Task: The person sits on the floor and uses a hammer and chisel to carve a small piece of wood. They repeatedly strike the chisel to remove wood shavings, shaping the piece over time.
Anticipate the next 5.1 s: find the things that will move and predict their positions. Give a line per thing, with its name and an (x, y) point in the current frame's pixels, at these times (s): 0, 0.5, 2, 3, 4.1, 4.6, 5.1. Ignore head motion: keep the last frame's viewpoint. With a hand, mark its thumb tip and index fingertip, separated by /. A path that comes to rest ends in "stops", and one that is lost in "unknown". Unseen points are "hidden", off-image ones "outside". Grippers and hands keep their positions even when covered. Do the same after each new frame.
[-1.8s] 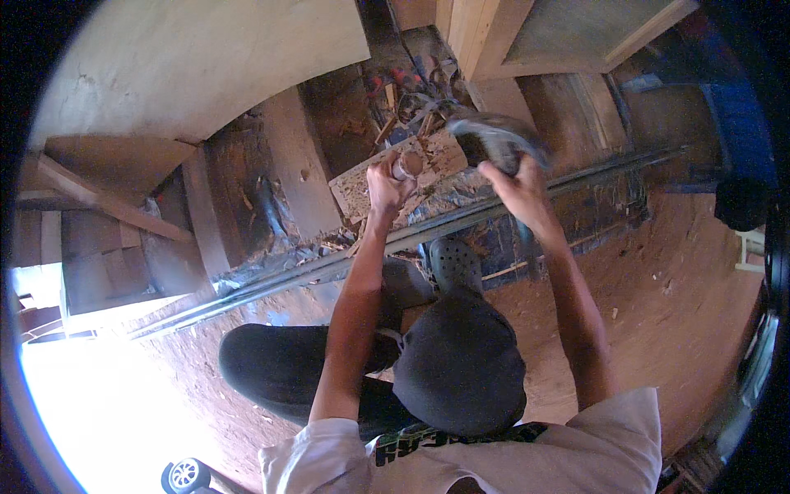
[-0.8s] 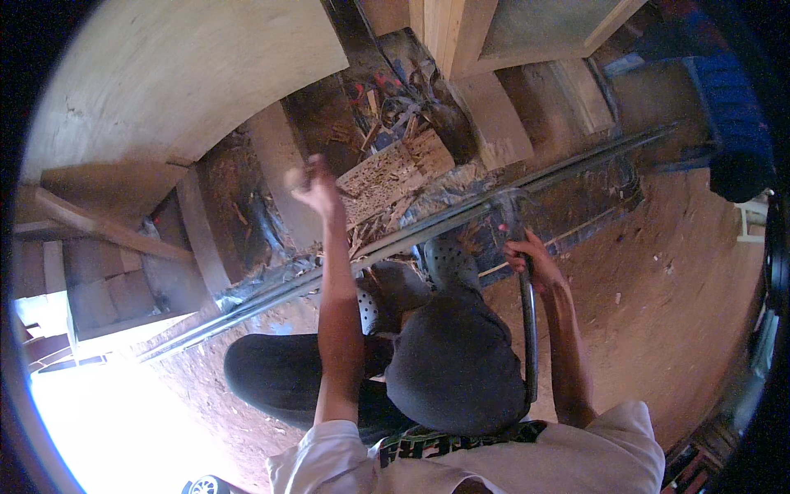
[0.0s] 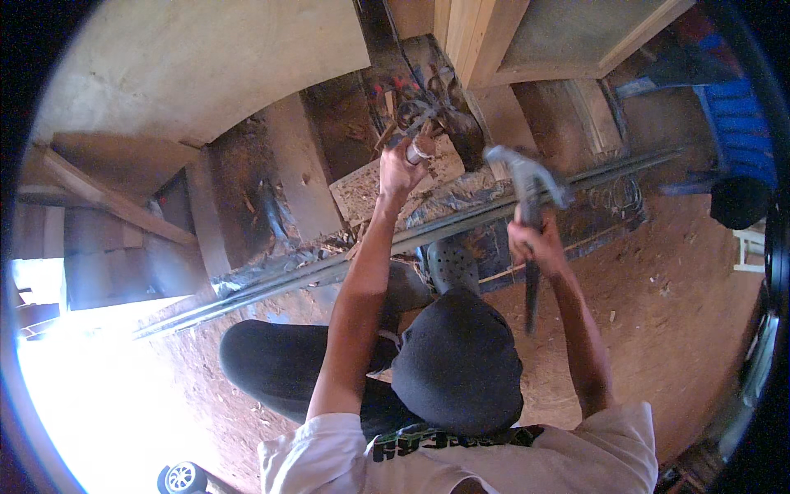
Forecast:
claw hammer: (530, 212) (540, 199) (483, 194) (512, 261) (542, 248) (521, 246) (489, 195)
wooden-handled chisel: (413, 152) (413, 163) (412, 168) (377, 159) (346, 177) (395, 158) (417, 173)
left hand: (425, 157)/(417, 143) (426, 166)/(418, 150) (423, 170)/(418, 162) (398, 143)/(373, 144) (340, 159)/(326, 163) (406, 161)/(398, 156) (427, 174)/(422, 168)
right hand: (506, 225)/(517, 229) (505, 206)/(513, 213) (478, 211)/(491, 190) (503, 279)/(511, 268) (525, 255)/(533, 249) (505, 262)/(513, 239) (485, 207)/(500, 193)

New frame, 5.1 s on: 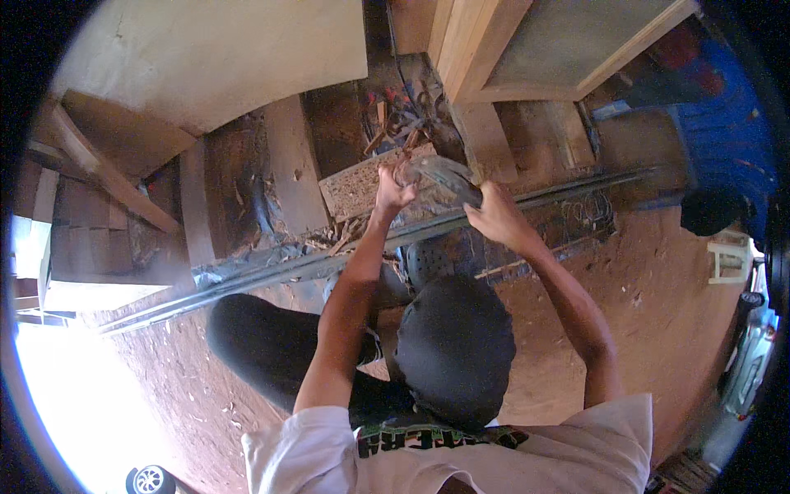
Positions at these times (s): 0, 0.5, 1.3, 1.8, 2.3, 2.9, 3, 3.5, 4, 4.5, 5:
claw hammer: (469, 195) (506, 254) (495, 264) (588, 253) (555, 253) (508, 280) (506, 279) (513, 283) (500, 272) (545, 258) (506, 202)
wooden-handled chisel: (404, 175) (330, 165) (409, 171) (431, 184) (435, 184) (446, 186) (448, 176) (453, 194) (443, 168) (442, 177) (430, 158)
left hand: (412, 177)/(408, 172) (337, 144)/(329, 157) (428, 171)/(422, 167) (443, 199)/(438, 180) (444, 198)/(441, 179) (465, 186)/(462, 178) (473, 175)/(471, 166) (479, 201)/(479, 195) (459, 170)/(457, 156) (459, 174)/(453, 164) (442, 159)/(436, 149)
right hand: (464, 206)/(479, 194) (492, 269)/(498, 259) (481, 279)/(490, 263) (534, 231)/(540, 225) (507, 238)/(512, 235) (495, 298)/(500, 298) (493, 300)/(497, 304) (500, 301)/(506, 304) (486, 293)/(492, 292) (525, 269)/(531, 267) (492, 208)/(495, 198)

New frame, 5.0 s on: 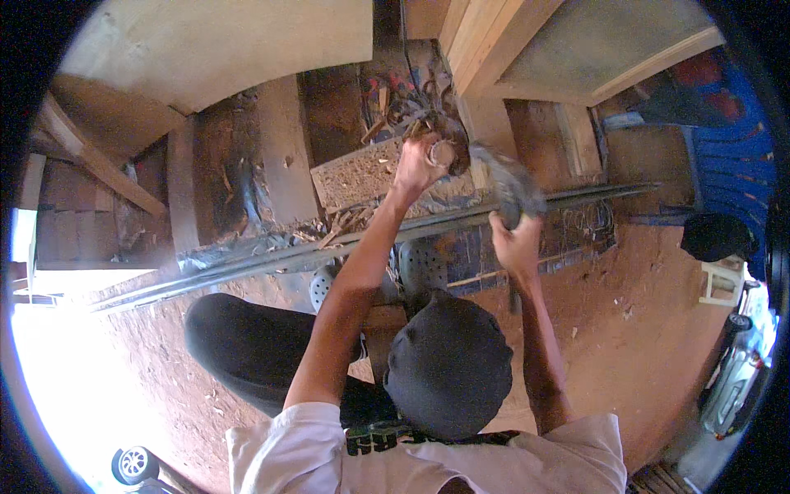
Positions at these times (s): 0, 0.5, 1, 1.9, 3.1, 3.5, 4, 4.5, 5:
claw hammer: (511, 210) (568, 237) (493, 256) (480, 280) (536, 212) (500, 203) (493, 221) (507, 269) (541, 242)
wooden-handled chisel: (433, 154) (427, 157) (425, 146) (321, 175) (412, 152) (409, 158) (402, 156) (291, 176) (384, 153)
left hand: (445, 156)/(440, 144) (441, 157)/(434, 150) (439, 138)/(431, 140) (321, 150)/(311, 151) (418, 149)/(419, 134) (419, 163)/(416, 144) (416, 161)/(407, 141) (300, 149)/(292, 154) (394, 158)/(388, 146)
right hand: (496, 215)/(500, 204) (528, 219)/(535, 224) (474, 263)/(484, 250) (463, 285)/(467, 289) (491, 207)/(498, 199) (480, 213)/(490, 204) (478, 238)/(489, 230) (491, 285)/(497, 282) (511, 239)/(528, 236)

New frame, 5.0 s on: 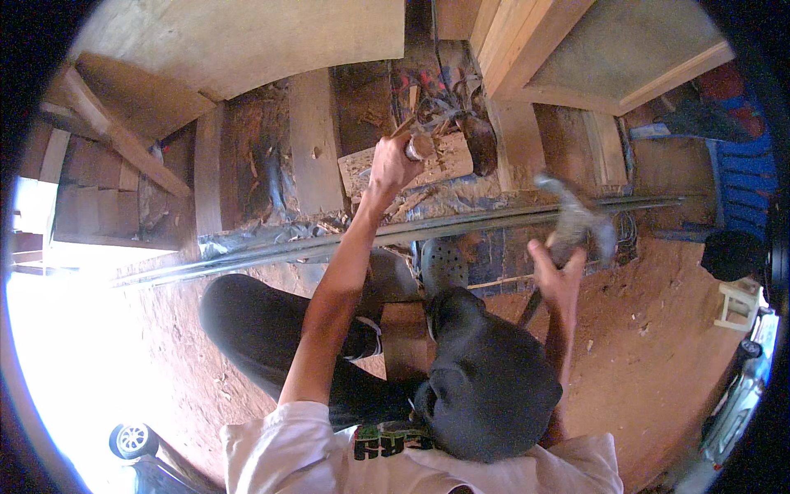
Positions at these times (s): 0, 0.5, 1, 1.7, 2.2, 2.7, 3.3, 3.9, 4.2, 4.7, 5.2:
claw hammer: (564, 247) (572, 216) (494, 182) (526, 248) (530, 270) (534, 240) (487, 202) (503, 220) (514, 258) (516, 260) (515, 267)
wooden-handled chisel: (412, 149) (435, 176) (422, 157) (429, 152) (431, 159) (412, 158) (404, 164) (411, 165) (417, 173) (427, 186) (418, 180)
left hand: (423, 155)/(417, 143) (454, 185)/(450, 165) (437, 161)/(433, 142) (446, 156)/(443, 149) (453, 163)/(446, 138) (431, 168)/(421, 135) (421, 165)/(410, 146) (425, 171)/(423, 144) (433, 176)/(435, 153) (450, 195)/(453, 178) (433, 189)/(430, 166)
right hand: (535, 242)/(551, 241) (547, 205)/(563, 215) (474, 187)/(486, 188) (508, 263)/(519, 252) (512, 294)/(525, 284) (516, 243)/(530, 252) (467, 210)/(479, 203) (483, 232)/(493, 237) (497, 283)/(508, 274) stops

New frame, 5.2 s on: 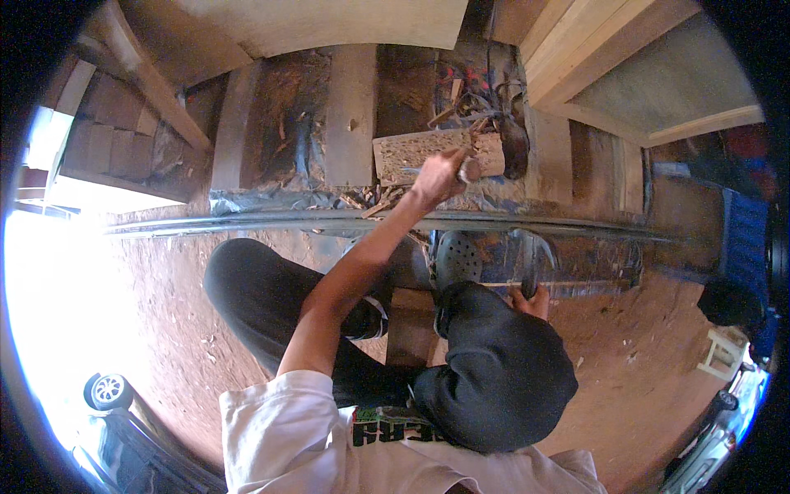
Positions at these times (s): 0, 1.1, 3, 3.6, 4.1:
claw hammer: (530, 272) (511, 198) (521, 260) (496, 200) (505, 195)
wooden-handled chisel: (452, 170) (436, 161) (445, 163) (446, 166) (452, 179)
left hand: (465, 182)/(467, 159) (451, 169)/(441, 151) (459, 168)/(454, 157) (460, 173)/(454, 156) (464, 184)/(456, 167)
right hand: (512, 286)/(520, 278) (490, 199)/(504, 195) (503, 260)/(504, 262) (477, 199)/(482, 196) (489, 199)/(493, 201)

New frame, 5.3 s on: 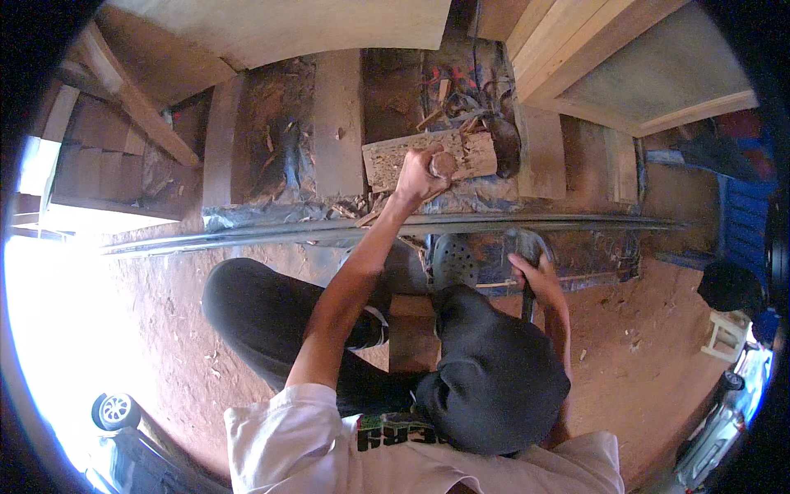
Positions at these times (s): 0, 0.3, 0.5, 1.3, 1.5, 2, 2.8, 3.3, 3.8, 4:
claw hammer: (530, 262) (537, 299) (516, 299) (518, 289) (525, 282) (456, 245) (482, 236) (534, 223) (545, 221) (496, 201)
wooden-handled chisel: (437, 164) (451, 167) (463, 164) (428, 176) (407, 163) (404, 152) (409, 153) (433, 157) (426, 152) (427, 152)
left hand: (448, 174)/(442, 155) (465, 175)/(458, 157) (480, 173)/(469, 154) (454, 188)/(425, 150) (428, 165)/(407, 150) (426, 156)/(401, 135) (426, 154)/(418, 149) (441, 165)/(439, 147) (435, 158)/(431, 141) (435, 160)/(433, 142)
right hand: (512, 257)/(518, 260) (526, 299)/(526, 303) (512, 305)/(514, 308) (507, 309)/(511, 309) (506, 307)/(511, 306) (456, 255)/(467, 240) (468, 239)/(471, 234) (511, 229)/(505, 208) (514, 214)/(507, 212) (485, 209)/(486, 203)

